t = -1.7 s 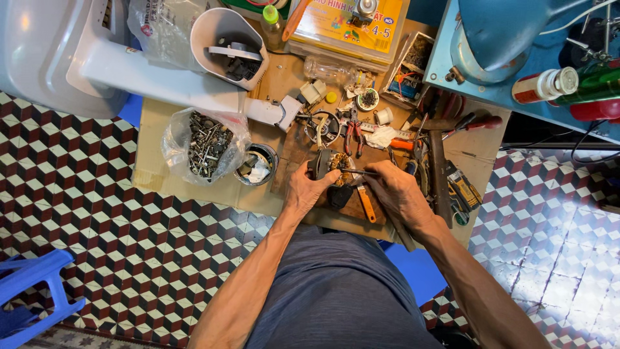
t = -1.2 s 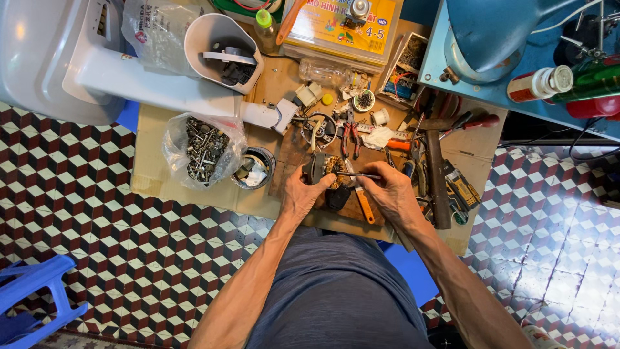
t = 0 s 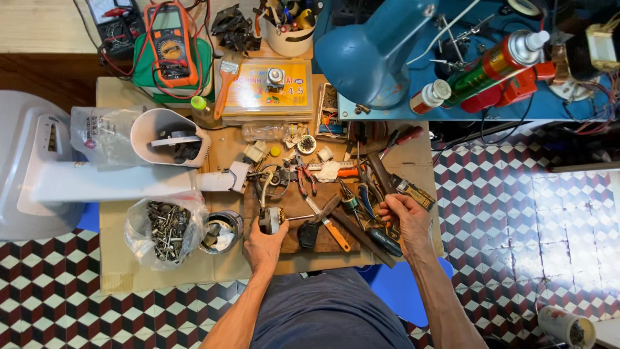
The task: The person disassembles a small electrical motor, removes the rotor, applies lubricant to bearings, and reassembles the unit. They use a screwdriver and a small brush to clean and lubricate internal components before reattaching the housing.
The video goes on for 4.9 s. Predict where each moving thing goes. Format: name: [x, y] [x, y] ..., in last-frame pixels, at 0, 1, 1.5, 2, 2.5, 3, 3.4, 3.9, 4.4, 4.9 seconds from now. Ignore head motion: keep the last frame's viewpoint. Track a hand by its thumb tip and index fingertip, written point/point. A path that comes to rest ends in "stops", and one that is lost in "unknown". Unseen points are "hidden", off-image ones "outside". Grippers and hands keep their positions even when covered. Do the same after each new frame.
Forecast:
left hand: [288, 223]/[258, 216] [332, 172]/[324, 167] [347, 100]/[340, 105] [357, 138]/[355, 135] [337, 178]/[336, 165] [284, 225]/[256, 219] [299, 210]/[257, 204] [290, 208]/[264, 206] [292, 206]/[281, 206] [287, 206]/[279, 206]
right hand: [391, 199]/[388, 198] [380, 170]/[376, 169] [402, 163]/[398, 165] [371, 132]/[367, 131] [348, 169]/[341, 163] [337, 197]/[335, 200] [327, 198]/[328, 201] [326, 192]/[329, 195] [330, 189]/[329, 191] [328, 195]/[325, 187]

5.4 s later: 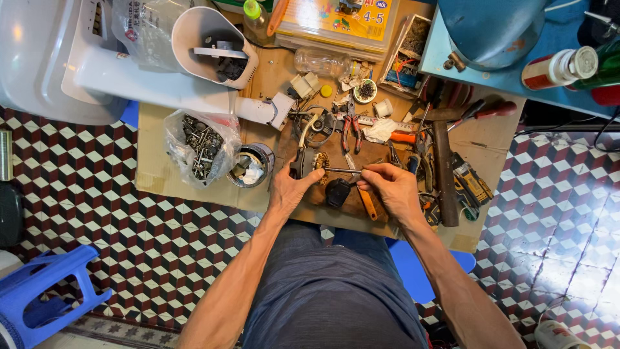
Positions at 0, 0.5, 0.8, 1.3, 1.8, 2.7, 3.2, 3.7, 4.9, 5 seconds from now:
left hand: [320, 175]/[305, 161] [328, 176]/[299, 154] [319, 169]/[305, 166] [316, 167]/[308, 176] [322, 169]/[314, 165] [324, 169]/[302, 151] [323, 169]/[305, 155] [324, 168]/[309, 155] [323, 167]/[313, 161] [324, 165]/[311, 162]
right hand: [367, 172]/[363, 168] [365, 167]/[362, 170] [365, 162]/[357, 163] [360, 170]/[357, 165] [352, 168]/[352, 163] [348, 154]/[348, 163] [355, 169]/[356, 154] [345, 168]/[342, 161] [336, 162]/[336, 160] [333, 161]/[333, 160]

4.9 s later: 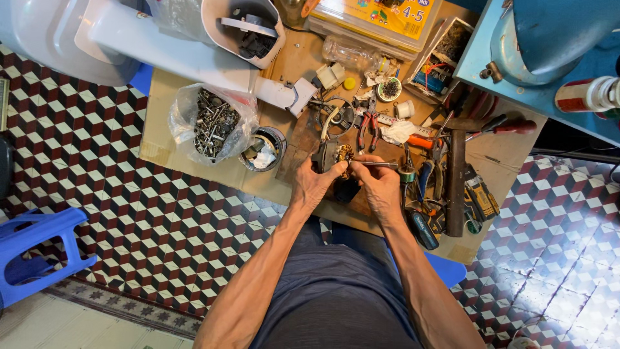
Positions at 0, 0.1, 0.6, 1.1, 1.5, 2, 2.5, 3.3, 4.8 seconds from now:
fan motor with copper windings and shaft: [333, 158] [332, 156] [323, 156] [305, 156] [324, 154] [339, 173] [349, 179] [346, 176] [223, 143]
dark metal motor end cover: [336, 115] [336, 115] [336, 115] [336, 115] [336, 115] [336, 115] [336, 115] [336, 115] [162, 41]
white fan base with column: [124, 31] [124, 31] [124, 31] [124, 31] [124, 31] [124, 31] [124, 31] [124, 31] [90, 30]
left hand: [343, 167]/[331, 159] [343, 165]/[328, 160] [329, 159]/[331, 156] [296, 152]/[302, 147] [311, 147]/[325, 149] [325, 162]/[342, 167] [318, 184]/[306, 162] [353, 116]/[349, 110] [168, 25]/outside
right hand: [355, 164]/[355, 162] [352, 163]/[351, 161] [343, 165]/[341, 159] [352, 129]/[352, 124] [355, 179]/[363, 160] [311, 185]/[363, 167] [340, 186]/[369, 174] [345, 183]/[354, 174] [222, 168]/[243, 133]

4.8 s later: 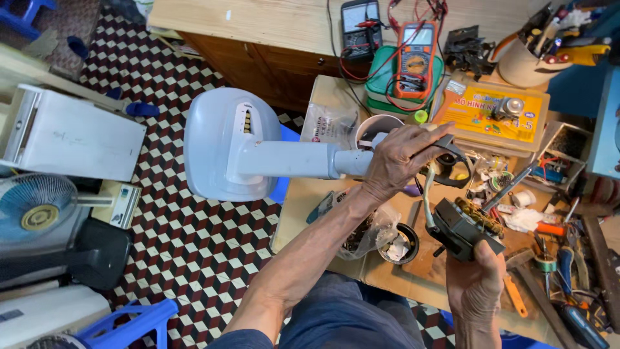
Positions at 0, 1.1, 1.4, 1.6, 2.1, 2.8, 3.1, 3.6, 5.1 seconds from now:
fan motor with copper windings and shaft: [465, 228] [217, 167] [225, 145] [206, 132] [199, 123] [208, 127] [208, 136] [223, 121] [184, 115]
dark metal motor end cover: [449, 163] [117, 128] [137, 105] [136, 82] [120, 66] [119, 60] [107, 52] [94, 51] [123, 36]
white fan base with column: [266, 155] [232, 181] [240, 162] [250, 163] [262, 164] [266, 148] [256, 143] [257, 139] [265, 148]
left hand: [440, 153]/[450, 121] [88, 119]/[89, 95] [111, 101]/[131, 86] [109, 83]/[128, 69] [91, 72]/[110, 59] [108, 81]/[100, 50] [93, 74]/[98, 45] [83, 63]/[90, 32] [91, 43]/[126, 39]
right hand: [484, 247]/[473, 220] [229, 177]/[234, 161] [239, 150]/[238, 141] [221, 134]/[221, 126] [211, 120]/[209, 119] [211, 122]/[220, 110] [210, 137]/[221, 120] [228, 113]/[230, 112] [178, 99]/[196, 102]

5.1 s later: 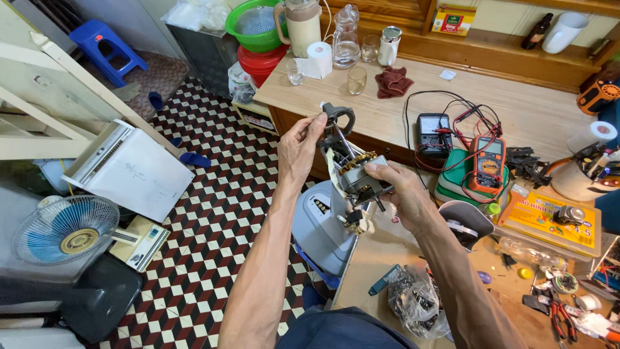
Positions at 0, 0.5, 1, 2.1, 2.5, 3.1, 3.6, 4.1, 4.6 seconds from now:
fan motor with copper windings and shaft: [360, 178] [358, 179] [356, 177] [367, 175] [375, 170] [368, 168] [370, 167] [376, 167] [371, 172]
dark metal motor end cover: [338, 119] [335, 120] [335, 122] [342, 138] [343, 139] [341, 137] [340, 137] [349, 138] [342, 144]
white fan base with column: [326, 218] [323, 219] [321, 219] [315, 228] [304, 231] [280, 229] [281, 230] [292, 223] [317, 234]
left hand: [321, 119]/[323, 119] [320, 119]/[323, 120] [319, 121]/[323, 119] [332, 164]/[331, 134] [322, 164]/[328, 136] [333, 177]/[318, 161] [335, 181]/[319, 164] [326, 183]/[313, 155] [322, 156]/[329, 148]
right hand: [373, 167]/[364, 171] [366, 168]/[360, 174] [356, 171]/[365, 166] [368, 164]/[383, 154] [390, 151]/[383, 155] [386, 147]/[380, 150] [385, 141]/[377, 149] [391, 142]/[385, 151] [383, 146]/[380, 157]

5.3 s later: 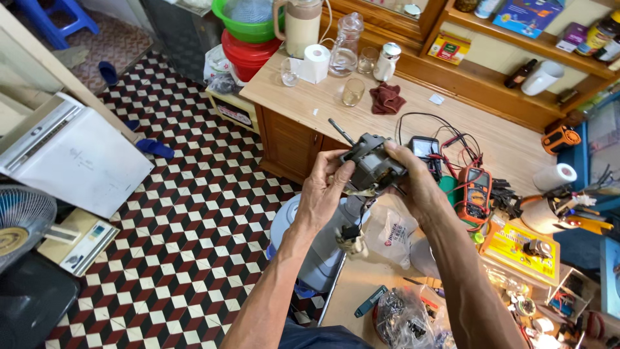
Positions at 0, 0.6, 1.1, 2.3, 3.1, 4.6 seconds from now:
dark metal motor end cover: [361, 153] [361, 156] [367, 157] [373, 146] stops
white fan base with column: [318, 238] [297, 228] [298, 222] [356, 234] [343, 237] [344, 230]
left hand: [351, 168]/[349, 155] [372, 186]/[355, 147] [377, 181]/[363, 147] [392, 181]/[362, 133] stops
right hand: [393, 145]/[379, 156] [396, 145]/[386, 155] [405, 147]/[393, 156] [400, 187]/[400, 183] [403, 182]/[386, 194] [403, 185]/[394, 197]

